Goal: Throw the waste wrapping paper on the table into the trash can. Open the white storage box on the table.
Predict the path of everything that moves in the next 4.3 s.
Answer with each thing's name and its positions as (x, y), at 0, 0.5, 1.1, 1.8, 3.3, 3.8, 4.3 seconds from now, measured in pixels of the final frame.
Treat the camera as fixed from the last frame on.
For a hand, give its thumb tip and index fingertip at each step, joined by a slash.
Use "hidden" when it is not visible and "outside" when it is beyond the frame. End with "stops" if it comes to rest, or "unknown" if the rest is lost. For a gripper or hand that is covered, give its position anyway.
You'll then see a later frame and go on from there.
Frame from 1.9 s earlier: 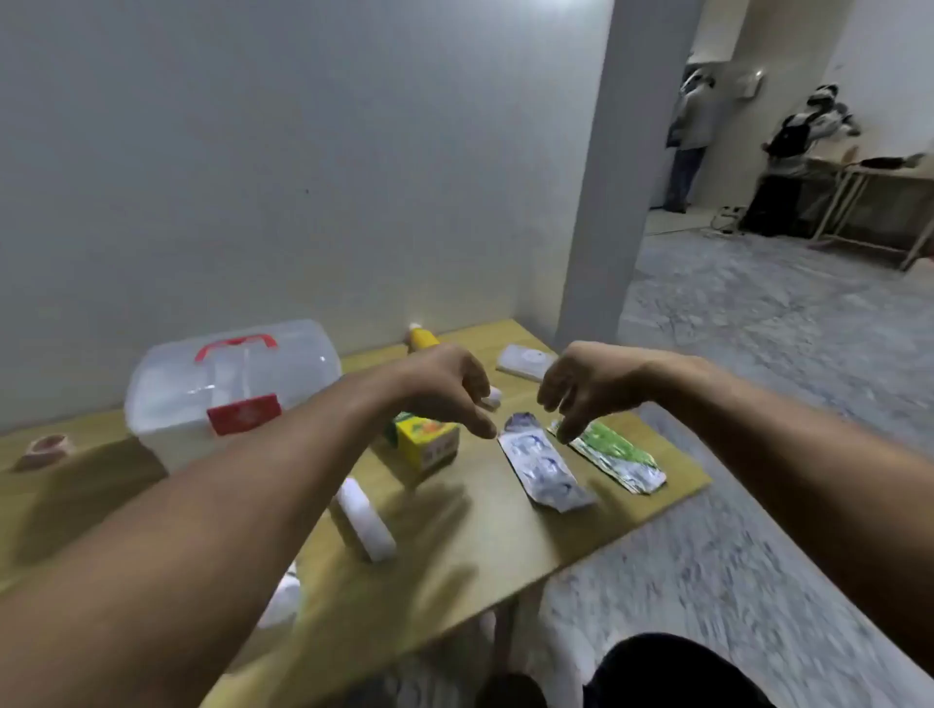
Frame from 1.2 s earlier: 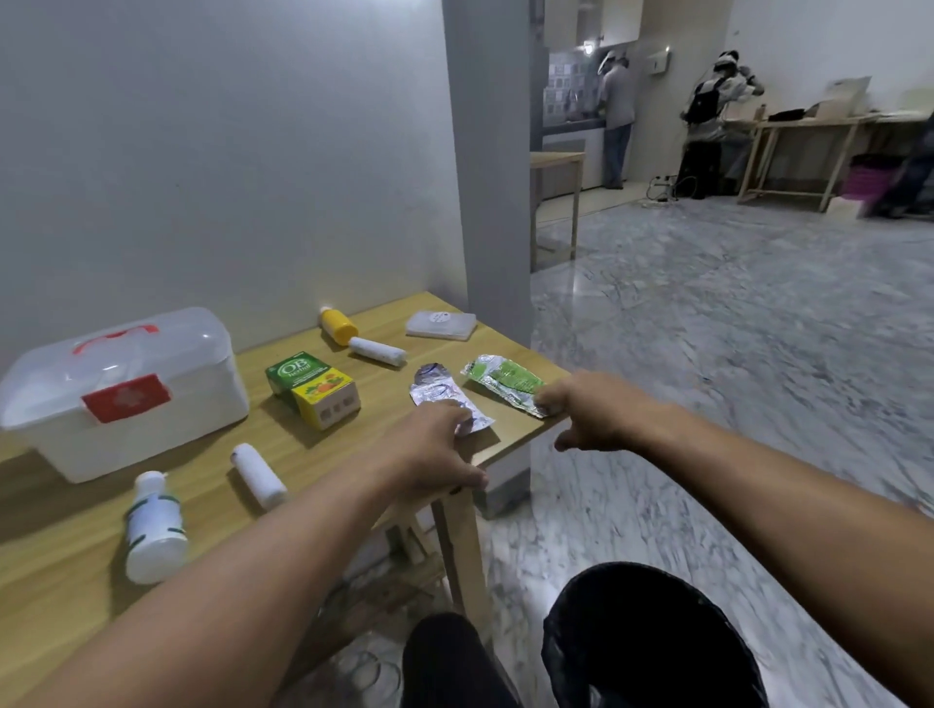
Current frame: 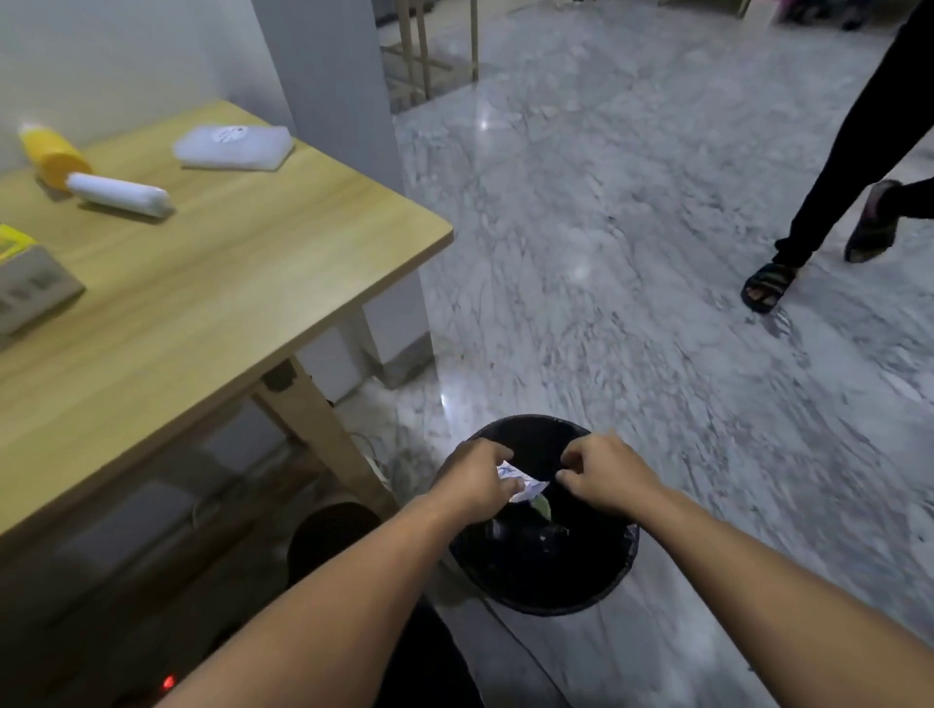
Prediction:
silver foil wrapper: (521, 483) (481, 545) hidden hidden hidden hidden hidden
left hand: (526, 484)/(512, 470) (486, 364)/(460, 348) outside outside outside outside outside
right hand: (559, 472)/(564, 471) (499, 323)/(504, 301) (6, 220)/outside outside outside outside outside

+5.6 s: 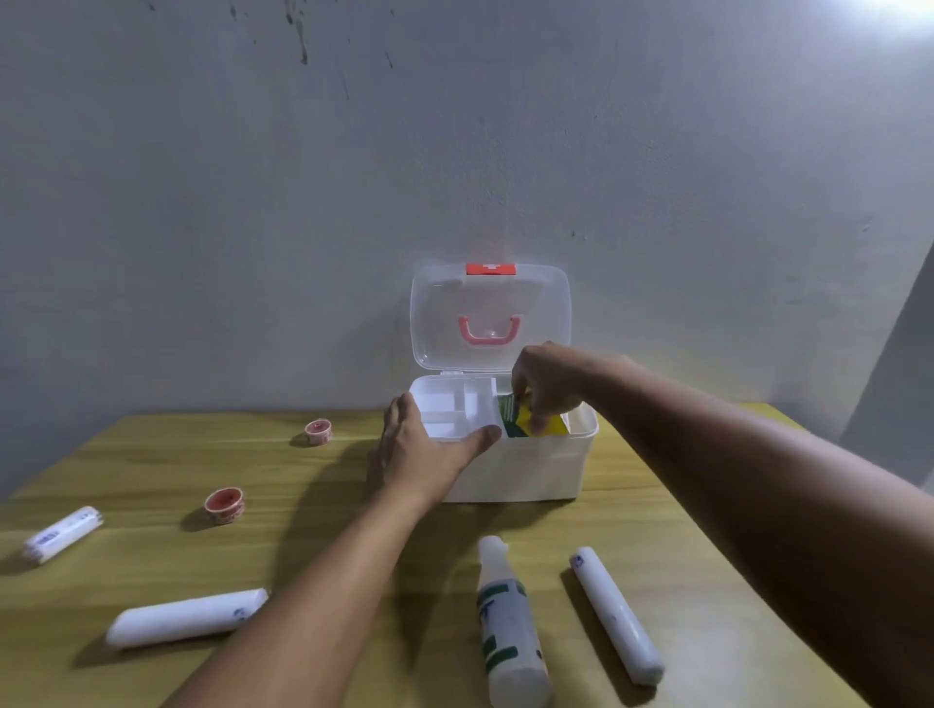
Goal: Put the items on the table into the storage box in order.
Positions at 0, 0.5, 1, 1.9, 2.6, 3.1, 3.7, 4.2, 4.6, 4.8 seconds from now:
green and yellow carton: (531, 418) (510, 422) (520, 425) (520, 425) (520, 425) (520, 425) (520, 425) (520, 425) (520, 425) hidden
flat translucent plastic case: (833, 471) (833, 471) (826, 472) (816, 473) (572, 395) (516, 412) hidden hidden hidden hidden
yellow bottle with white cap: (668, 417) (668, 417) (668, 417) (668, 417) (668, 417) (668, 417) (668, 417) (668, 417) (674, 417) (666, 391)
left hand: (495, 428)/(422, 391) (495, 427)/(417, 392) (553, 425)/(498, 371) (566, 464)/(589, 433) (452, 387)/(440, 379) (448, 405)/(421, 394) (466, 393)/(442, 368) (628, 401)/(589, 379) (612, 407)/(584, 381) (620, 391)/(584, 377)
right hand: (525, 434)/(519, 403) (510, 437)/(514, 419) (666, 414)/(669, 406) (826, 501)/(817, 467) (609, 394)/(572, 369) (537, 423)/(523, 395) (542, 399)/(545, 373) (658, 406)/(671, 398) (653, 414)/(672, 403) (647, 394)/(672, 371)

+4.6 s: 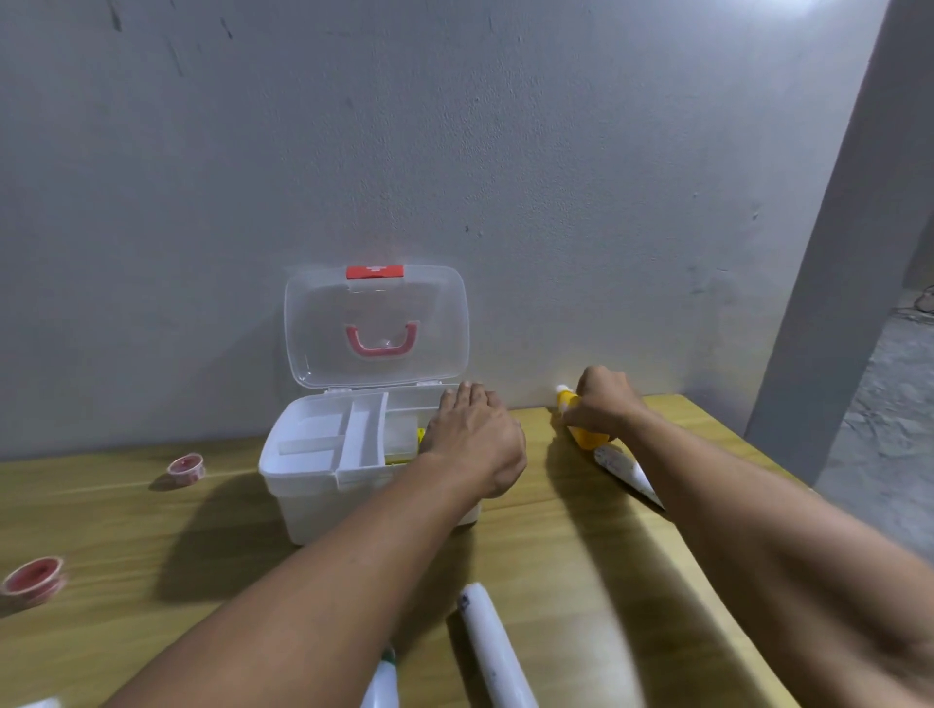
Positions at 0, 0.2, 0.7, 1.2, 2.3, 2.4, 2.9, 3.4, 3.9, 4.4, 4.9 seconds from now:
yellow bottle with white cap: (582, 419) (569, 393) (420, 399) (399, 440) stops
white bottle with green label: (382, 683) (382, 683) (382, 683) (382, 683) (393, 696) (416, 640) (445, 410) (439, 421) stops
white bandage roll: (626, 472) (626, 472) (626, 472) (626, 472) (626, 472) (626, 472) (630, 492) (634, 515) (639, 540) (541, 667) (489, 398)
white bandage roll: (496, 648) (496, 648) (496, 648) (496, 648) (496, 648) (496, 648) (496, 648) (496, 648) (496, 648) (503, 676) (462, 399)
left hand: (509, 416)/(485, 388) (514, 400)/(483, 385) (312, 410)/(313, 396) (311, 431)/(296, 415) (350, 463)/(281, 425) (349, 463)/(280, 422) (348, 460)/(277, 420) (363, 452)/(271, 399) (404, 477)/(364, 405) (403, 507)/(384, 418) (348, 488)/(353, 474)
right hand: (563, 416)/(583, 403) (551, 398)/(579, 370) (414, 395)/(430, 365) (396, 451)/(408, 428) (334, 681)/(394, 654) (371, 632)/(409, 616) (424, 418)/(449, 403) (472, 401)/(495, 394) (586, 506)/(580, 492) (441, 598)/(499, 607) (448, 360)/(471, 329)

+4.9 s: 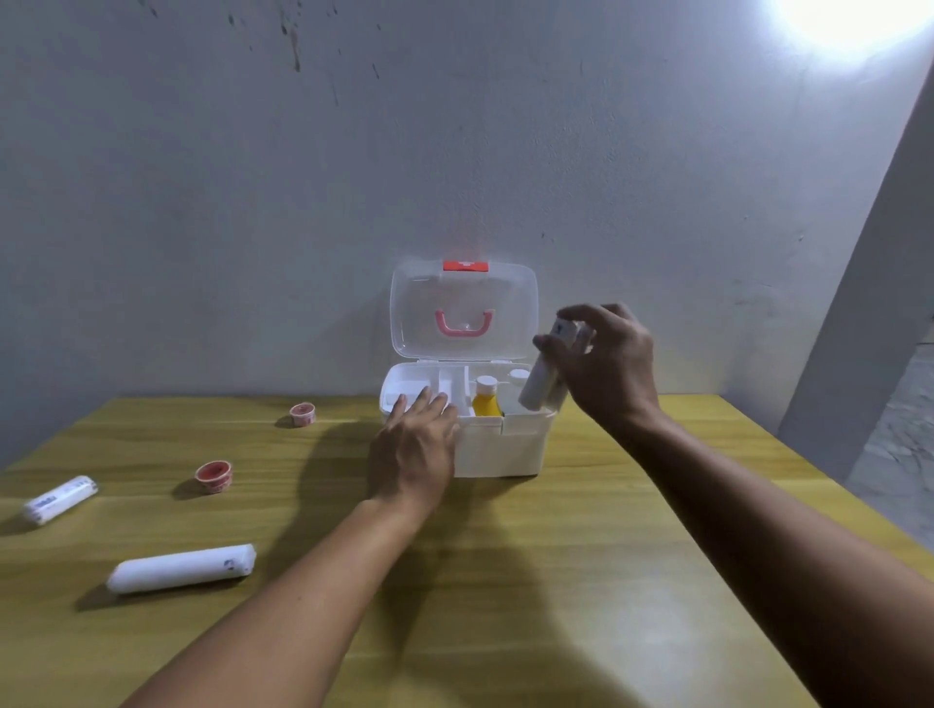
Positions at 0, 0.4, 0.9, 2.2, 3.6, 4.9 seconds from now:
white bandage roll: (566, 368) (522, 394) hidden (527, 407) stops
white bandage roll: (546, 366) (508, 398) (507, 408) stops
long white bandage roll: (181, 568) (181, 568) (181, 568) (180, 570) (394, 359) (449, 391)
short white gauze roll: (60, 499) (60, 499) (60, 499) (60, 499) (393, 363) (409, 410)
left hand: (446, 431)/(448, 423) (443, 440)/(450, 429) (445, 442)/(451, 429) (223, 571)/(231, 555) (399, 377)/(391, 342) (384, 373)/(393, 375)
right hand: (540, 335)/(556, 314) (504, 396)/(514, 380) (519, 411)/(513, 403) (423, 456)/(398, 409) (479, 484)/(458, 424) (469, 469)/(457, 405)

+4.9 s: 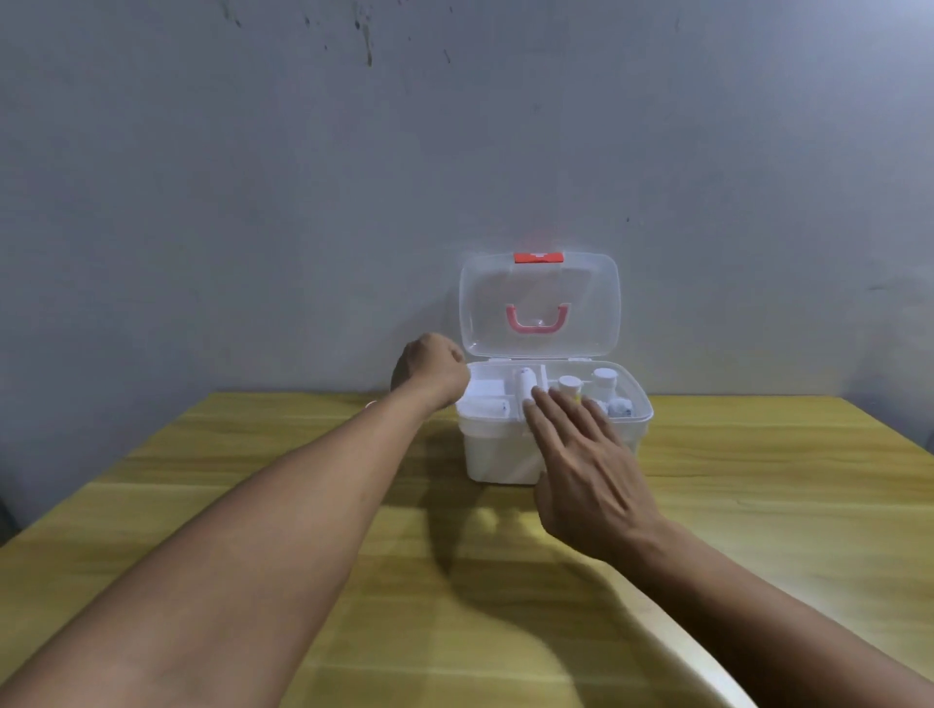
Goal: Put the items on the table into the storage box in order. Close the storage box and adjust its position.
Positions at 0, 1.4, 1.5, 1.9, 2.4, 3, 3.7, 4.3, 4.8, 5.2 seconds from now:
red tape roll: hidden (406, 398) (424, 369) (501, 372) stops
pink-red tape roll: (371, 404) (408, 408) (430, 380) (502, 383) hidden hidden hidden hidden hidden hidden
left hand: (460, 369)/(470, 372) (415, 412)/(412, 395) (438, 388)/(436, 369) (508, 393)/(506, 361) (523, 371)/(487, 376) (535, 380)/(492, 357) (506, 369)/(510, 391) (513, 364)/(501, 388) (485, 359)/(483, 354) (524, 431)/(470, 348)
right hand: (555, 474)/(540, 405) (556, 494)/(535, 416) (555, 493)/(535, 415) (556, 491)/(534, 412) (615, 384)/(641, 365) (560, 276)/(572, 237) (566, 258)/(564, 246) (575, 275)/(570, 261) (582, 435)/(579, 416) (570, 434)/(580, 364)

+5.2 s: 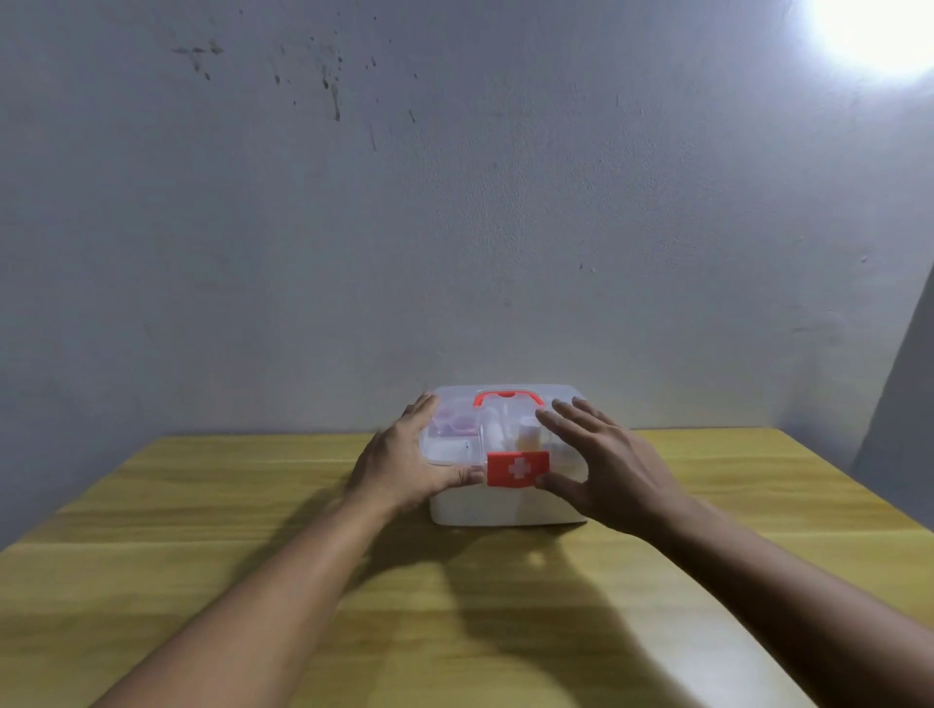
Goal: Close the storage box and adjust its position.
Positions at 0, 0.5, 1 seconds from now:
white storage box with red latch: (506, 457) (508, 456) (514, 435)
right hand: (529, 476)/(537, 406) (539, 482)/(537, 404) (551, 453)/(540, 387)

